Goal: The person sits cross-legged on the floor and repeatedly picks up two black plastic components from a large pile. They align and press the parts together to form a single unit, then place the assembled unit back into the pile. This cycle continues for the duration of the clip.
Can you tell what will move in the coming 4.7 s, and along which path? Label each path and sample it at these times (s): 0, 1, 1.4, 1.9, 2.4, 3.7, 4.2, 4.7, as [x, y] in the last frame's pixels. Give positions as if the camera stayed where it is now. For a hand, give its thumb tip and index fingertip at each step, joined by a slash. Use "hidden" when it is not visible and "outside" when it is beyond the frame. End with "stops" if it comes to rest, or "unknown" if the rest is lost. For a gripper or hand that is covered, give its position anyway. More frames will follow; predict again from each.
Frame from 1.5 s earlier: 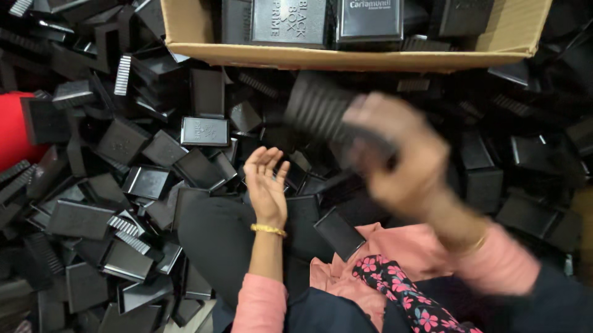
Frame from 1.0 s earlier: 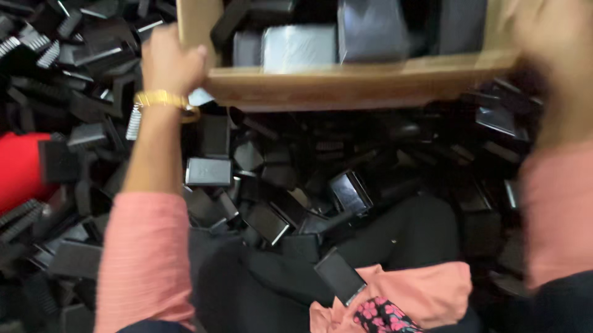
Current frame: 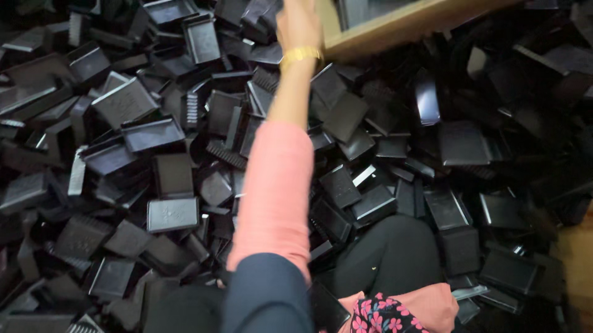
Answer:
cardboard box: [408, 19] [340, 101] stops
black plastic tray: hidden hidden [249, 197] [231, 266] [256, 283] [300, 275] [317, 295] [292, 215]
black ribbed plastic lid: hidden hidden hidden [270, 240] [272, 233] [314, 296] [321, 311] [297, 254]
left hand: [306, 8]/outside [173, 122]/[148, 107] [263, 209]/[263, 202] [232, 270]/[235, 253] [224, 287]/[238, 250] [272, 255]/[288, 228] [285, 258]/[300, 258] [272, 254]/[284, 250]
right hand: [503, 46]/[532, 5] [475, 76]/[490, 60] [323, 207]/[313, 194] [311, 208]/[306, 194] [292, 230]/[282, 221] [317, 302]/[317, 255] [324, 299]/[309, 279] [326, 240]/[316, 208]

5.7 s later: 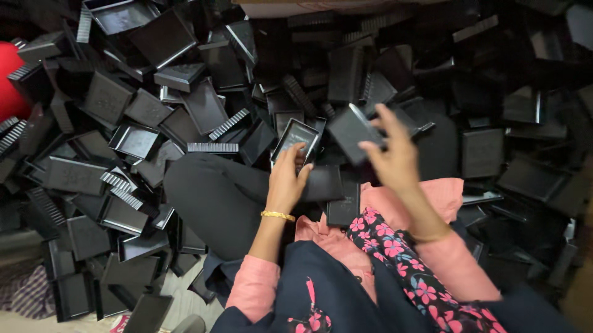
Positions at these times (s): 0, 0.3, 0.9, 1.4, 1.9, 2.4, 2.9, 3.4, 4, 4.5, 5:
black plastic tray: [343, 205] [343, 205] [346, 199] [314, 174] [337, 181] [339, 186] hidden hidden hidden hidden hidden
black ribbed plastic lid: [356, 134] [411, 128] [399, 135] [326, 172] [319, 179] [327, 190] hidden hidden hidden hidden hidden
black plastic tray: [296, 143] [304, 157] [306, 160] [306, 160] [306, 160] [306, 160] [306, 160] [309, 176] [342, 181] [308, 172] [312, 187]
black ribbed plastic lid: hidden hidden hidden hidden hidden hidden hidden [395, 139] [387, 134] [317, 169] [311, 182]
black ribbed plastic lid: hidden hidden hidden hidden hidden hidden [324, 187] [334, 198] stops
left hand: [311, 166]/[304, 146] [325, 205]/[333, 168] [329, 203]/[332, 186] [281, 149]/[297, 136] [280, 154]/[307, 140] [297, 166]/[294, 175] [287, 153]/[278, 143] [304, 156]/[307, 146] [326, 187]/[325, 155] [286, 151]/[306, 137] [262, 152]/[287, 167]
right hand: [363, 144]/[376, 116] [396, 172]/[401, 152] [393, 162]/[415, 131] [329, 197]/[333, 159] [324, 199]/[326, 163] [340, 203]/[341, 182] [314, 201]/[328, 158] [385, 153]/[405, 124] [403, 161]/[393, 146] [325, 203]/[332, 172] [326, 210]/[339, 186]

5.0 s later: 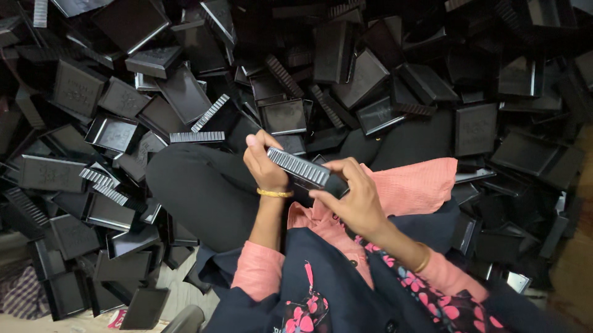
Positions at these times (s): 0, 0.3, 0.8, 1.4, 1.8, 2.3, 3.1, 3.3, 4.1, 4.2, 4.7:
black plastic tray: [301, 173] [298, 152] hidden hidden hidden hidden hidden hidden hidden hidden hidden
black ribbed plastic lid: [301, 167] [298, 145] hidden hidden hidden hidden hidden hidden hidden hidden hidden
black plastic tray: [284, 117] [284, 117] [292, 111] [289, 149] [289, 146] [296, 147] [307, 169] hidden hidden hidden hidden
black ribbed plastic lid: [325, 183] [325, 183] [316, 174] [318, 139] [304, 146] [302, 146] [308, 165] hidden hidden hidden hidden
black plastic tray: hidden hidden hidden hidden hidden hidden hidden [290, 138] [305, 152] [302, 152] [308, 165]
black ribbed plastic lid: hidden hidden hidden hidden hidden hidden hidden hidden [341, 139] [333, 142] [310, 160]
left hand: [249, 139]/[276, 153] [246, 128]/[272, 133] [284, 100]/[279, 92] [253, 127]/[279, 116] [259, 129]/[283, 110] [272, 125]/[294, 114] [267, 134]/[286, 147] [298, 166]/[295, 124] [274, 126]/[301, 122] [273, 126]/[298, 119] [269, 127]/[288, 141]
right hand: [319, 195]/[330, 170] [322, 162]/[333, 137] [305, 195]/[313, 154] [319, 165]/[339, 146] [299, 172]/[318, 136] [302, 173]/[313, 142] [324, 174]/[337, 152] [388, 36]/[383, 19] [324, 168]/[345, 146] [328, 170]/[345, 139] [331, 182]/[327, 163]

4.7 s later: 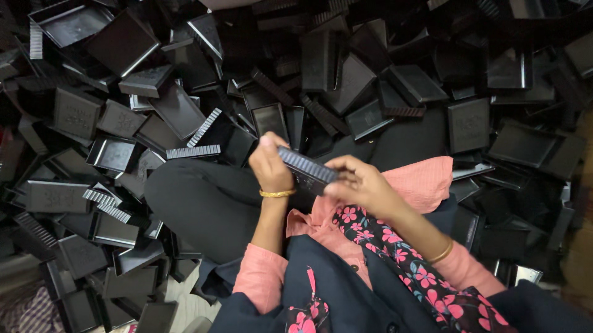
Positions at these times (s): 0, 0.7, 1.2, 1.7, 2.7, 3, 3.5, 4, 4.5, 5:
black plastic tray: hidden [297, 120] [268, 145] [298, 158] [303, 167] outside hidden hidden hidden hidden
black ribbed plastic lid: hidden hidden [326, 123] [320, 143] [305, 162] outside hidden hidden hidden hidden
black plastic tray: hidden hidden hidden hidden hidden hidden [335, 89] [327, 163] [321, 158] [323, 167]
black ribbed plastic lid: hidden hidden hidden hidden hidden hidden [407, 35] [370, 153] [341, 149] [324, 160]
left hand: [265, 138]/[285, 150] [310, 127]/[305, 136] [243, 134]/[251, 116] [273, 133]/[296, 117] [258, 133]/[282, 149] [288, 88]/[296, 84] [338, 97]/[326, 61] [320, 134]/[330, 110] [287, 129]/[323, 116] [279, 137]/[298, 147]
right hand: [330, 188]/[325, 168] [344, 81]/[341, 77] [336, 150]/[337, 123] [318, 170]/[331, 134] [319, 183]/[331, 165] outside/[433, 0] [399, 52]/[399, 21] [369, 135]/[374, 104] [335, 177]/[353, 130] [336, 186]/[339, 161]

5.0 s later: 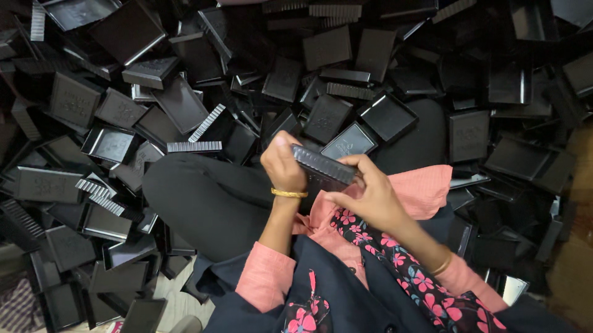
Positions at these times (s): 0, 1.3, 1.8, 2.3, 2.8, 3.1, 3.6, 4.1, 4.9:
black plastic tray: [349, 143] [300, 156] [322, 161] [326, 161] [327, 170] [321, 164] hidden hidden hidden
black ribbed plastic lid: [388, 117] [348, 129] [344, 150] [335, 156] [330, 166] [323, 158] hidden hidden hidden
black plastic tray: hidden [330, 102] [330, 102] [330, 102] [330, 102] [330, 102] [333, 102] [302, 138] [322, 156]
black ribbed plastic lid: hidden hidden hidden hidden hidden hidden [409, 66] [387, 92] [328, 154]
left hand: [281, 138]/[299, 149] [260, 134]/[291, 115] [300, 135]/[326, 123] [295, 131]/[327, 117] [293, 128]/[312, 142] [273, 123]/[297, 141] [344, 124]/[342, 89] [268, 115]/[292, 107] [303, 121]/[329, 116]
right hand: [335, 190]/[339, 165] [342, 156]/[346, 129] [340, 166]/[356, 143] [330, 181]/[341, 141] [350, 176]/[336, 166] [338, 177]/[347, 163] [396, 65]/[419, 56] [381, 122]/[399, 99] [336, 177]/[338, 144]

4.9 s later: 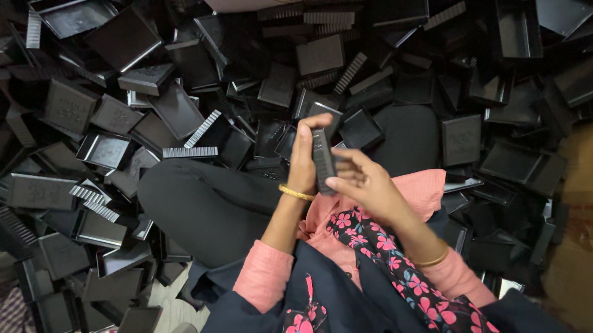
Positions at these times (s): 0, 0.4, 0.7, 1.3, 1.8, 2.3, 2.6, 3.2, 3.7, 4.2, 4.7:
black plastic tray: [318, 162] [314, 168] [307, 82] hidden hidden hidden hidden hidden hidden hidden hidden
black ribbed plastic lid: [324, 160] [315, 162] [307, 78] hidden hidden hidden hidden hidden hidden hidden hidden
black plastic tray: hidden hidden hidden [290, 116] [297, 148] [316, 153] [325, 165] [311, 154] hidden hidden hidden
black ribbed plastic lid: hidden hidden hidden [367, 88] [373, 103] [331, 151] [329, 163] [312, 147] hidden hidden hidden
black plastic tray: hidden hidden hidden hidden hidden hidden hidden hidden [221, 124] [299, 127] [270, 151]
left hand: [298, 128]/[324, 122] [271, 133]/[291, 147] [260, 118]/[265, 118] [265, 107]/[260, 93] [255, 118]/[287, 107] [297, 122]/[320, 114] [302, 124]/[324, 133] [267, 129]/[287, 138] [249, 115]/[243, 111] [267, 124]/[266, 110] [229, 129]/[257, 113]
right hand: [332, 183]/[334, 150] [327, 184]/[336, 170] [347, 100]/[372, 91] [365, 92]/[367, 85] [380, 114]/[379, 90] [327, 167]/[340, 130] [334, 163]/[324, 151] [320, 164]/[325, 136] [352, 101]/[357, 86] [353, 144]/[354, 124] [334, 125]/[347, 95]

